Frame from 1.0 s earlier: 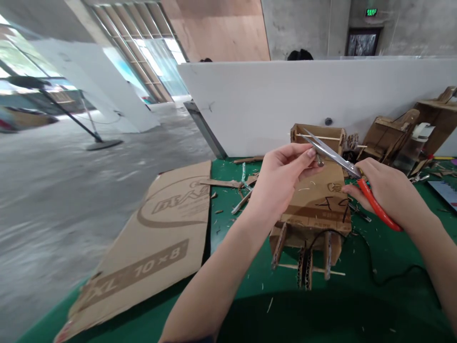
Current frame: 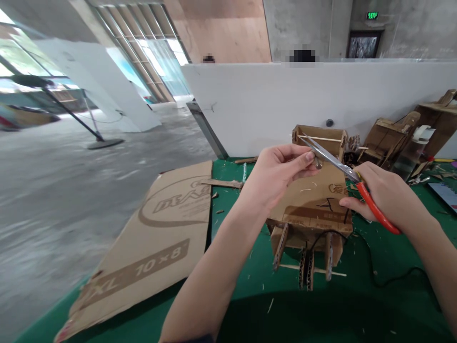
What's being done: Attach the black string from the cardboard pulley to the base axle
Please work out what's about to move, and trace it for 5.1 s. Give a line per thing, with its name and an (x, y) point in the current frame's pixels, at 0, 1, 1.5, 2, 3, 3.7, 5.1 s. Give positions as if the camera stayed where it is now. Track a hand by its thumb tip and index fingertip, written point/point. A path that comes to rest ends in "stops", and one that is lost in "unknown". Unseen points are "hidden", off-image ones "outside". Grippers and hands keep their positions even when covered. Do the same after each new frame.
red-handled scissors: (358, 181) (370, 172) (370, 173) (379, 169) (374, 230) (375, 236) (370, 213)
small cardboard disc: (315, 157) (315, 151) (319, 149) (306, 143) (267, 140) hidden (290, 139)
thin metal rod: (318, 165) (312, 157) (319, 155) (303, 144) (264, 138) (283, 144) hidden
left hand: (318, 155)/(317, 156) (314, 148)/(312, 149) (313, 144)/(313, 149) (301, 143)/(293, 128) (273, 132)/(268, 129) (292, 154)/(291, 152) (297, 145)/(298, 130)
right hand: (340, 200)/(355, 185) (350, 184)/(357, 176) (349, 180)/(349, 181) (360, 171)/(374, 188) (366, 223)/(374, 216) (368, 235)/(366, 221) (355, 145)/(354, 135)

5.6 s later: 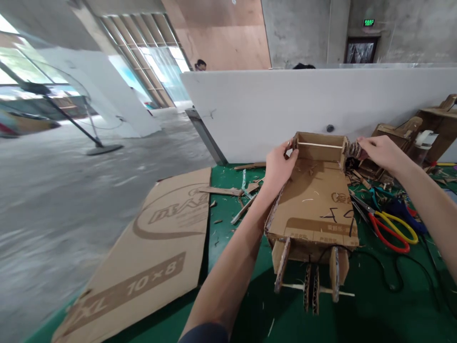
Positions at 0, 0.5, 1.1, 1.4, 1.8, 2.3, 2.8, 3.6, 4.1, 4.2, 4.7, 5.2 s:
small cardboard disc: (292, 146) (292, 147) (292, 147) (286, 149) (276, 152) (310, 173) (330, 175) (348, 180) hidden hidden hidden hidden
thin metal rod: hidden hidden hidden hidden (273, 148) (299, 161) (316, 159) (348, 160) (304, 190) (292, 198) (248, 228) (248, 228)
cardboard model with axles and pulley: (316, 212) (317, 212) (317, 211) (317, 211) (316, 210) (320, 218) (320, 218) (320, 218) (316, 208) (317, 207) (320, 202) (326, 202)
left hand: (296, 152)/(300, 146) (296, 153)/(299, 144) (296, 156)/(291, 137) (300, 154)/(281, 135) (275, 148)/(282, 138) (311, 148)/(339, 146) (358, 178)/(357, 163) (359, 184)/(361, 195) (260, 209)/(250, 216) (252, 219)/(244, 224) (274, 165)/(280, 164) unknown
right hand: (356, 139)/(358, 156) (353, 144)/(352, 144) (355, 159)/(355, 148) (354, 171)/(356, 151) (347, 255)/(337, 220) (322, 214)/(322, 191) (336, 198)/(331, 207) (342, 200)/(335, 211) (356, 258)/(340, 222) (359, 251)/(340, 224) (365, 230)/(345, 212) (349, 192)/(346, 184)

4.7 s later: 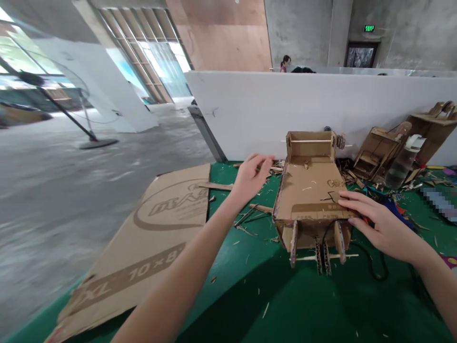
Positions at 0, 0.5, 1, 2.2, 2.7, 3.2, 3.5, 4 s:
cardboard model with axles and pulley: (312, 196) (318, 197) (303, 150) (305, 174) (324, 184) (320, 181) stops
right hand: (352, 221)/(335, 205) (339, 188)/(337, 181) (345, 187)/(342, 166) (349, 186)/(339, 164) (360, 171)/(348, 158) (324, 155)/(329, 159) (320, 157)/(322, 158) (321, 198)/(313, 182)

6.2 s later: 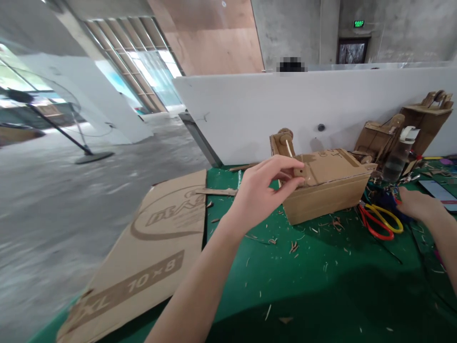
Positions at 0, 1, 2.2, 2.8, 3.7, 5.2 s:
small cardboard disc: (301, 172) (289, 163) (295, 170) (294, 171) hidden hidden
cardboard model with axles and pulley: (323, 184) (323, 184) (323, 184) (323, 184) (323, 184) (283, 182)
blue hot glue gun: (387, 200) (396, 193) (395, 184) (380, 189) (382, 183) (389, 204)
left hand: (302, 180)/(305, 169) (282, 165)/(288, 163) (296, 175)/(300, 167) (296, 172)/(297, 171) (287, 166)/(293, 151) (320, 177)/(306, 179)
right hand: (399, 206)/(400, 200) (402, 201)/(407, 199) (388, 194)/(393, 182) (380, 199)/(384, 185) (373, 190)/(373, 187) (358, 207)/(360, 201)

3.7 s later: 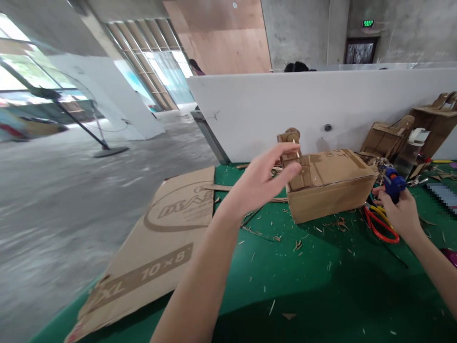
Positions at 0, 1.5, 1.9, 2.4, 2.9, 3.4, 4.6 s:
cardboard model with axles and pulley: (328, 182) (291, 180) (299, 179) (303, 185) stops
blue hot glue gun: (393, 183) (387, 205) (361, 219) (344, 209) (340, 200) (342, 195) (343, 204)
left hand: (296, 164)/(302, 149) (328, 176)/(314, 177) (326, 188)/(320, 174) (314, 140)/(310, 155) (312, 161)/(316, 158) (311, 161)/(313, 164) (311, 163)/(314, 171)
right hand: (379, 191)/(380, 188) (365, 207)/(366, 202) (346, 224)/(347, 211) (336, 216)/(337, 200) (336, 210)/(337, 199) (337, 204)/(339, 200) (337, 215)/(345, 216)

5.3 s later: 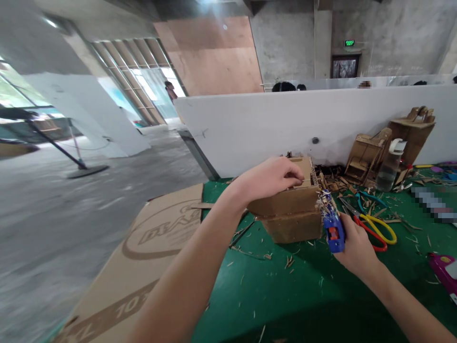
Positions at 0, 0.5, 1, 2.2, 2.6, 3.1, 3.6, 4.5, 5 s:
blue hot glue gun: (333, 227) (338, 230) (365, 197) (341, 164) (339, 163) (334, 161) stops
right hand: (334, 235)/(331, 217) (334, 236)/(333, 218) (346, 208)/(342, 203) (339, 188)/(355, 201) (336, 187)/(354, 199) (334, 186)/(352, 194) (334, 185)/(352, 193) (334, 187)/(354, 200) (334, 186)/(354, 198)

